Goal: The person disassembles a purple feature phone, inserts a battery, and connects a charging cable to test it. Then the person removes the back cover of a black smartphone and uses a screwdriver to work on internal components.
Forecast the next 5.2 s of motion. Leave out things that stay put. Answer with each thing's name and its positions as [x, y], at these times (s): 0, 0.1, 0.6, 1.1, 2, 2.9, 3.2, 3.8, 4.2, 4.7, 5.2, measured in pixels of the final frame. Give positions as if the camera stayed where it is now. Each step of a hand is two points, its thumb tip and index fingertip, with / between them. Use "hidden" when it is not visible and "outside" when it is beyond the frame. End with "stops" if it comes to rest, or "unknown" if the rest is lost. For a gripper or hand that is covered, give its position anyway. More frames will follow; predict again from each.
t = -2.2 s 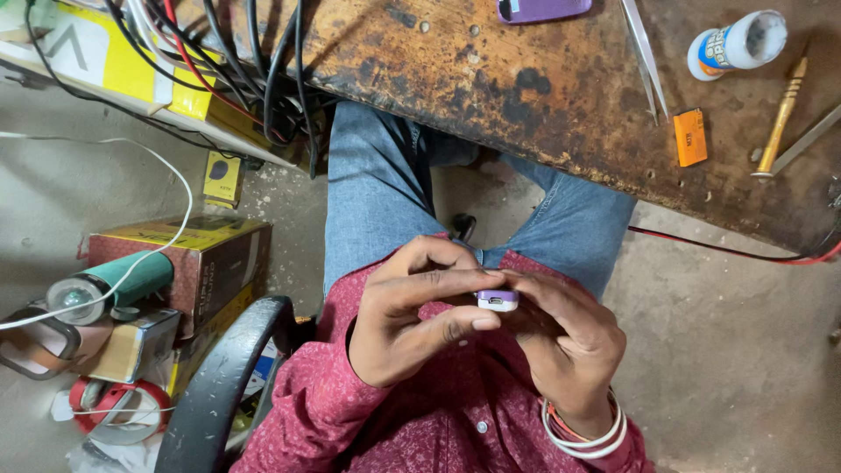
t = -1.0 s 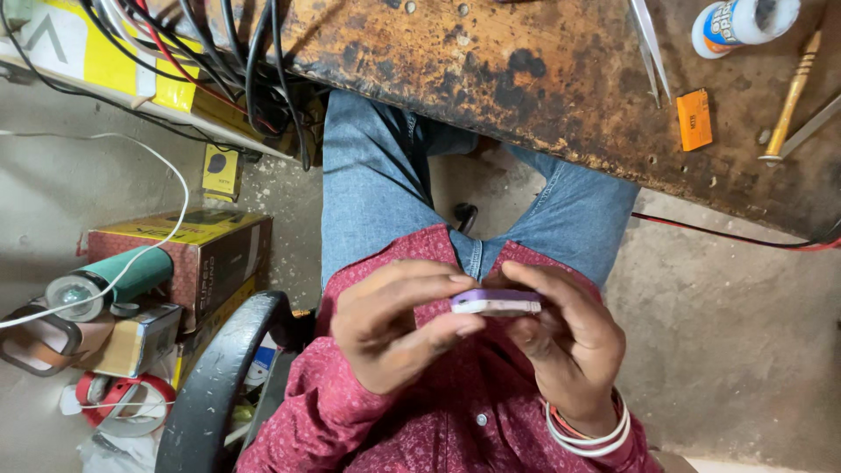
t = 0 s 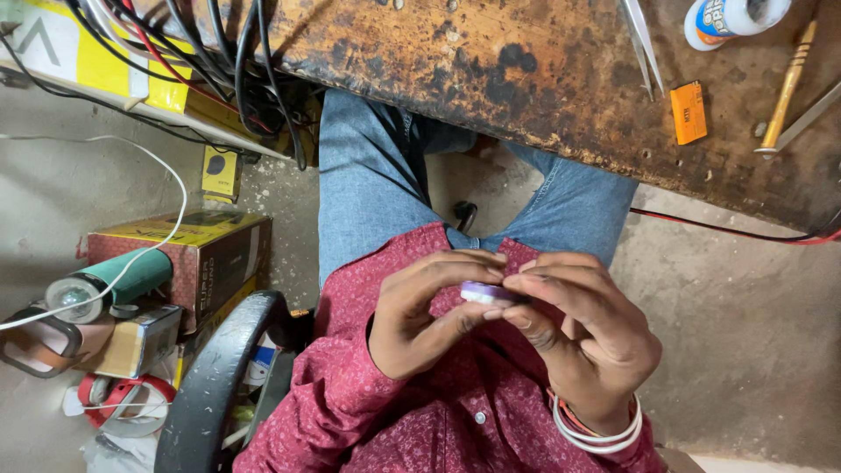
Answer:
purple and white mini phone: [491, 294] [488, 295] [488, 291] [469, 204] [405, 150] [411, 169] [422, 190] [420, 216] [421, 212] [404, 204] [423, 183]
left hand: [486, 312]/[489, 278] [480, 305]/[481, 275] [466, 307]/[470, 270] [441, 225]/[454, 191] [395, 179]/[382, 101] [407, 205]/[389, 126] [399, 225]/[411, 129] [361, 227]/[443, 148] [370, 214]/[444, 144] [359, 187]/[418, 139] [392, 162]/[415, 135]
right hand: [506, 308]/[525, 269] [497, 335]/[523, 274] [510, 304]/[525, 271] [555, 97]/[585, 43] outside outside [449, 104]/[464, 100] [434, 148]/[460, 121] [435, 148]/[450, 127] [542, 119]/[566, 92] [775, 136]/[799, 126]

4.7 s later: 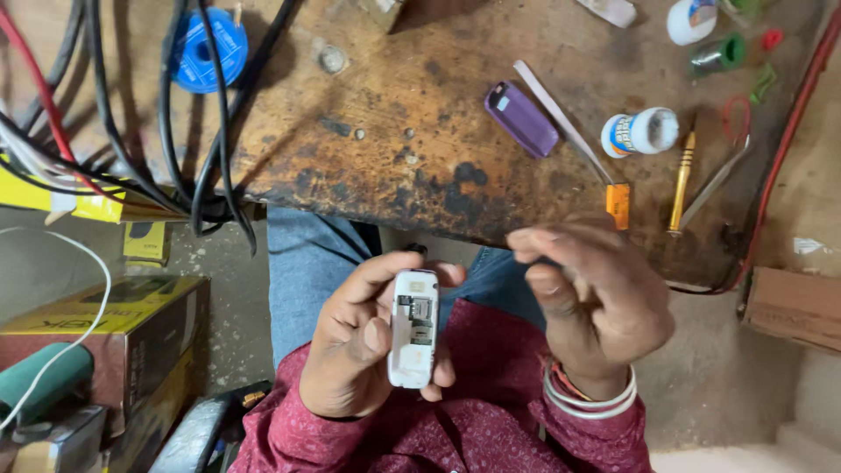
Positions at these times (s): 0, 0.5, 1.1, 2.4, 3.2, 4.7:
purple and white mini phone: [413, 328] [419, 290] [428, 285] [447, 274] [443, 282] hidden
gold precision screwdriver: [683, 179] [702, 174] [562, 277] [560, 259] [551, 266] [644, 284]
left hand: [372, 325]/[412, 254] [389, 276]/[403, 241] [401, 274]/[413, 228] [445, 282]/[446, 226] [443, 289]/[446, 231] outside
right hand: [535, 260]/[550, 229] [692, 205]/[708, 197] [567, 281]/[689, 267] [541, 259]/[581, 233] [532, 268]/[590, 227] [614, 277]/[649, 239]

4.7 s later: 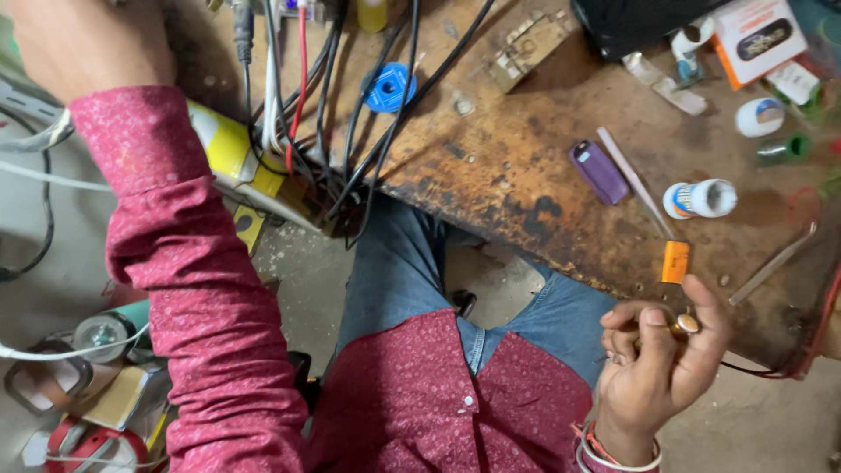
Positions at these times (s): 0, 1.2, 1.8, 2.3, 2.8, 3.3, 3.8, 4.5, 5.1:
purple and white mini phone: hidden hidden hidden hidden [473, 186] [458, 279] [473, 267] [474, 312] [487, 353]
gold precision screwdriver: [681, 326] [674, 318] [684, 332] [670, 349] [669, 327] [552, 206] [546, 194] [578, 336] [555, 396]
right hand: [654, 312]/[688, 285] [641, 304]/[676, 280] [651, 320]/[687, 293] [643, 335]/[680, 310] [631, 298]/[653, 281] [537, 190]/[545, 177] [527, 182]/[537, 182] [517, 304]/[545, 290] [512, 359]/[530, 330]

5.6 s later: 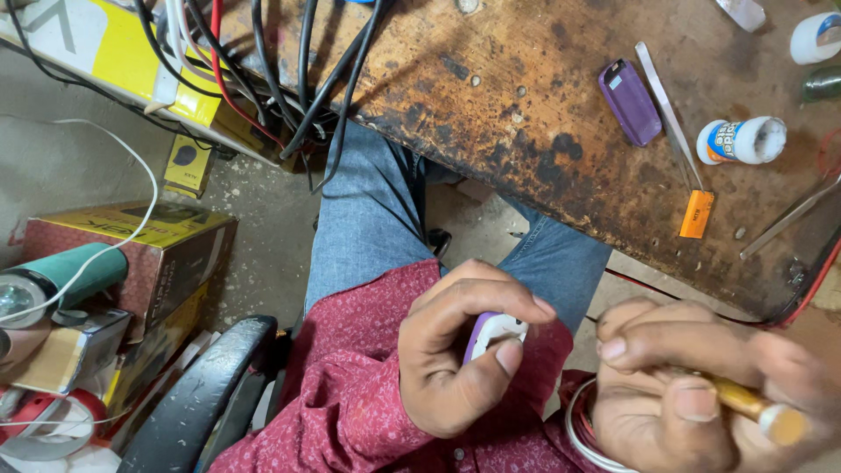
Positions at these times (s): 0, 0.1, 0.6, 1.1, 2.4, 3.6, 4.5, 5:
purple and white mini phone: [494, 336] [491, 323] [495, 308] [493, 306] [473, 295] [488, 284] [477, 250] [508, 259]
gold precision screwdriver: [736, 397] [708, 377] [644, 384] [649, 385] [598, 313] [607, 318] [790, 242] [772, 196]
left hand: [508, 346]/[530, 314] [502, 337]/[524, 310] [504, 323]/[529, 293] [504, 314]/[526, 289] [478, 293]/[500, 258] [490, 281]/[517, 229] [463, 249]/[439, 238] [489, 274]/[474, 242]
right hand: [675, 408]/[677, 344] [761, 439]/[715, 365] [744, 434]/[766, 395] [688, 417]/[807, 433] [578, 315]/[617, 290] [593, 312]/[628, 290] [780, 257]/[781, 246] [696, 221]/[724, 218]

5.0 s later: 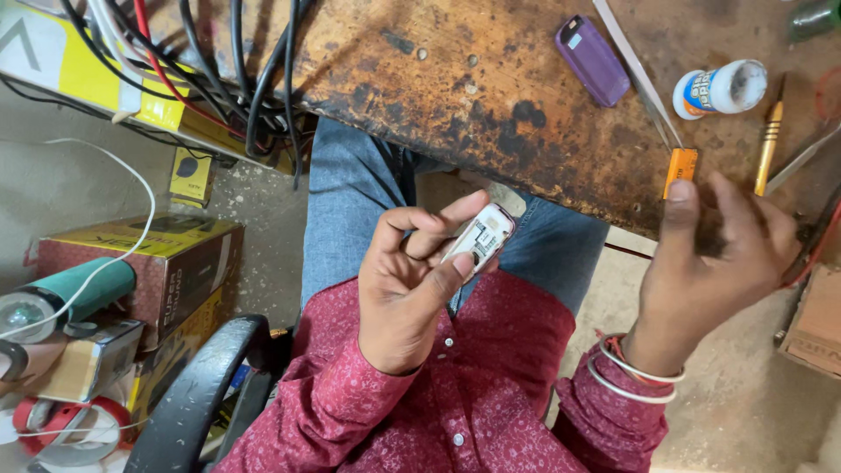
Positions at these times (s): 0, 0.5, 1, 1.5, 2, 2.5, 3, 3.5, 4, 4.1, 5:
purple and white mini phone: [478, 242] [506, 253] [508, 254] [502, 248] [509, 250] [490, 244] [481, 235] [484, 233] [506, 271] [507, 272] [516, 270]
purple phone back cover: [591, 60] [591, 60] [591, 60] [591, 60] [591, 60] [591, 60] [576, 150] [504, 240] [548, 276] [539, 277] [527, 277]
orange phone battery: [681, 171] [699, 200] [519, 265] [508, 260] [518, 261] [495, 250] [486, 245] [484, 238] [509, 283] [507, 291] hidden
left hand: [459, 259]/[441, 227] [501, 274]/[496, 198] [474, 256]/[490, 203] [478, 260]/[486, 203] [484, 263]/[492, 205] [477, 258]/[477, 199] [477, 254]/[465, 192] [474, 252]/[473, 191] [485, 270]/[509, 228] [479, 266]/[511, 230] [510, 304]/[523, 237]
right hand: [687, 187]/[719, 180] [683, 202]/[715, 199] [515, 294]/[525, 284] [498, 291]/[504, 275] [504, 294]/[510, 278] [578, 208]/[593, 179] [603, 180]/[614, 154] [529, 271]/[540, 241] [571, 280]/[574, 241] [568, 282]/[574, 243] [533, 280]/[552, 241]

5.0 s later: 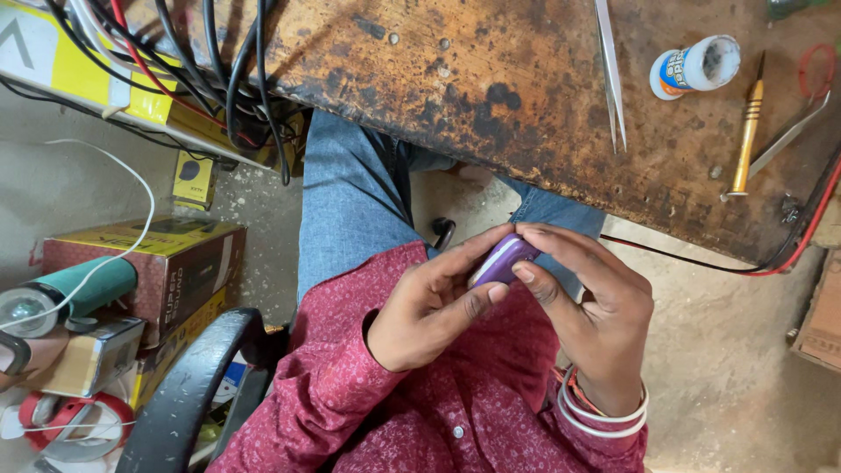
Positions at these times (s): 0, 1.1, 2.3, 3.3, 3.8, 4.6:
purple and white mini phone: [498, 260] [517, 298] hidden [272, 217] [281, 241] [258, 175]
purple phone back cover: [507, 265] [517, 300] hidden [272, 215] [282, 237] [259, 173]
black charging cable: [260, 72] [260, 72] [260, 72] [357, 114] [328, 165] [368, 144]
left hand: [493, 294]/[506, 228] [491, 323]/[505, 283] [313, 149]/[304, 149] [295, 197]/[298, 188] [298, 228]/[298, 213] [252, 143]/[231, 141]
right hand: [515, 269]/[531, 229] [527, 319]/[549, 280] [469, 287]/[478, 253] [382, 262]/[369, 250] [339, 247]/[335, 223] [340, 191]/[331, 171]

